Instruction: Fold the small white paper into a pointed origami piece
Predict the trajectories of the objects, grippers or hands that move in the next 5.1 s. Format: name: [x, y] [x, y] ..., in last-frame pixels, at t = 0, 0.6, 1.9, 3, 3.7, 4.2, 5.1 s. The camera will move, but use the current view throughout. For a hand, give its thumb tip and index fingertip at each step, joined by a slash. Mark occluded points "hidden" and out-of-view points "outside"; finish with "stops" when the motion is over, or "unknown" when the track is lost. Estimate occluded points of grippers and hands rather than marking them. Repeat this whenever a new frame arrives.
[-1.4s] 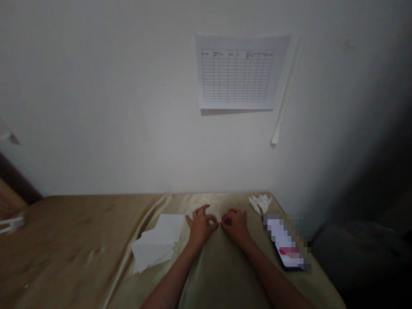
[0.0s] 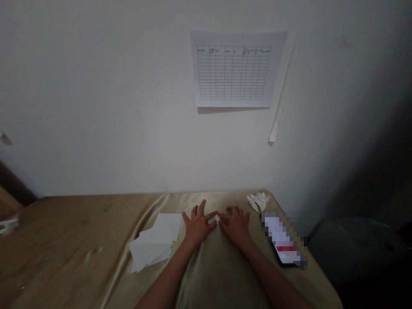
left hand: [215, 223]/[217, 212] [214, 223]/[216, 213] [214, 221]/[216, 217] [217, 224]/[218, 222] [216, 221]/[217, 220] [215, 219]/[216, 218] [214, 217]/[215, 212]

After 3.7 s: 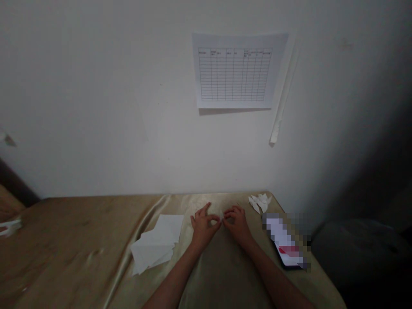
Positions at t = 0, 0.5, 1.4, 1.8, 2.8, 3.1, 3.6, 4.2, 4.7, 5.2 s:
left hand: [218, 223]/[219, 221] [216, 221]/[217, 219] [215, 218]/[216, 213] [215, 219]/[217, 218] [217, 223]/[218, 219] [216, 223]/[218, 220] [217, 222]/[218, 220] [217, 227]/[216, 226] [218, 225]/[221, 224] [219, 224]/[220, 218]
right hand: [223, 220]/[222, 220] [224, 221]/[222, 221] [224, 219]/[223, 218] [221, 220]/[221, 219] [225, 219]/[223, 218] [225, 219]/[226, 215] [225, 220]/[227, 213] [224, 223]/[222, 221] [224, 221]/[226, 221] [224, 221]/[225, 220]

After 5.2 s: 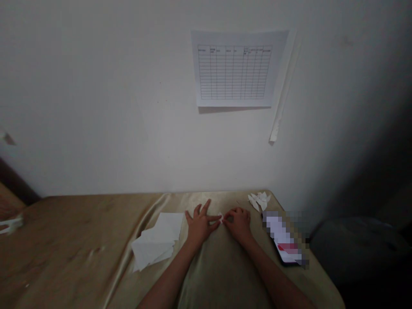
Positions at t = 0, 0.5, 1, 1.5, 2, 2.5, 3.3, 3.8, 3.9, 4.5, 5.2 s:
right hand: [224, 219]/[225, 219] [225, 219]/[225, 220] [224, 220]/[225, 219] [225, 220]/[225, 218] [225, 221]/[224, 215] [225, 220]/[222, 214] [226, 221]/[223, 210] [225, 220]/[222, 218] [225, 219]/[222, 218] [228, 219]/[221, 222] [226, 221]/[222, 222]

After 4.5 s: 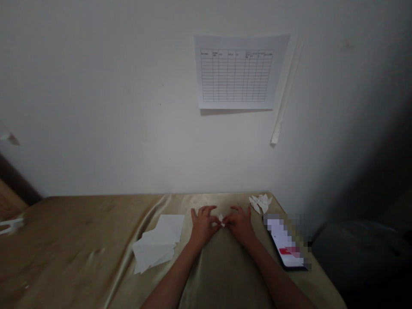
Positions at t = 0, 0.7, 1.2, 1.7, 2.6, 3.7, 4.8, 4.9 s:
left hand: [220, 227]/[221, 225] [220, 227]/[221, 227] [220, 226]/[220, 225] [220, 226]/[221, 224] [218, 230]/[221, 225] [214, 221]/[216, 218] stops
right hand: [229, 221]/[222, 225] [227, 224]/[223, 225] [224, 221]/[225, 222] [224, 221]/[225, 220] [225, 219]/[225, 218] [222, 227]/[223, 220] [225, 223]/[224, 226] [224, 223]/[223, 224]

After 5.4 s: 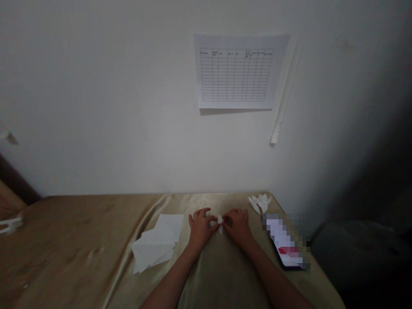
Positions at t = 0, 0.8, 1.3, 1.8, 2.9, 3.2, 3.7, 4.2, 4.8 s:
left hand: [218, 226]/[218, 221] [216, 225]/[218, 223] [217, 228]/[219, 225] [216, 229]/[218, 227] [217, 231]/[219, 227] [217, 230]/[220, 227] [217, 233]/[219, 226] [220, 239]/[219, 228] [217, 226]/[219, 221]
right hand: [224, 222]/[222, 219] [223, 223]/[222, 224] [224, 226]/[220, 228] [223, 226]/[220, 229] [224, 227]/[220, 226] [223, 229]/[220, 228] [222, 229]/[223, 227] [224, 224]/[224, 221] [225, 226]/[223, 220]

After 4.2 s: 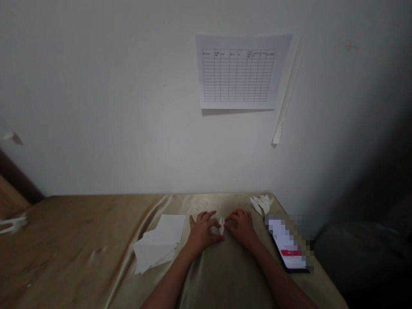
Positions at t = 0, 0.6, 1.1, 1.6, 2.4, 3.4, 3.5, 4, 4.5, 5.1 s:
left hand: [222, 240]/[220, 229] [218, 227]/[220, 221] [221, 224]/[222, 219] [221, 223]/[223, 219] [222, 224]/[223, 223] [219, 222]/[221, 220] [219, 223]/[221, 221] [221, 225]/[223, 223] [222, 227]/[224, 226] [221, 225]/[221, 223]

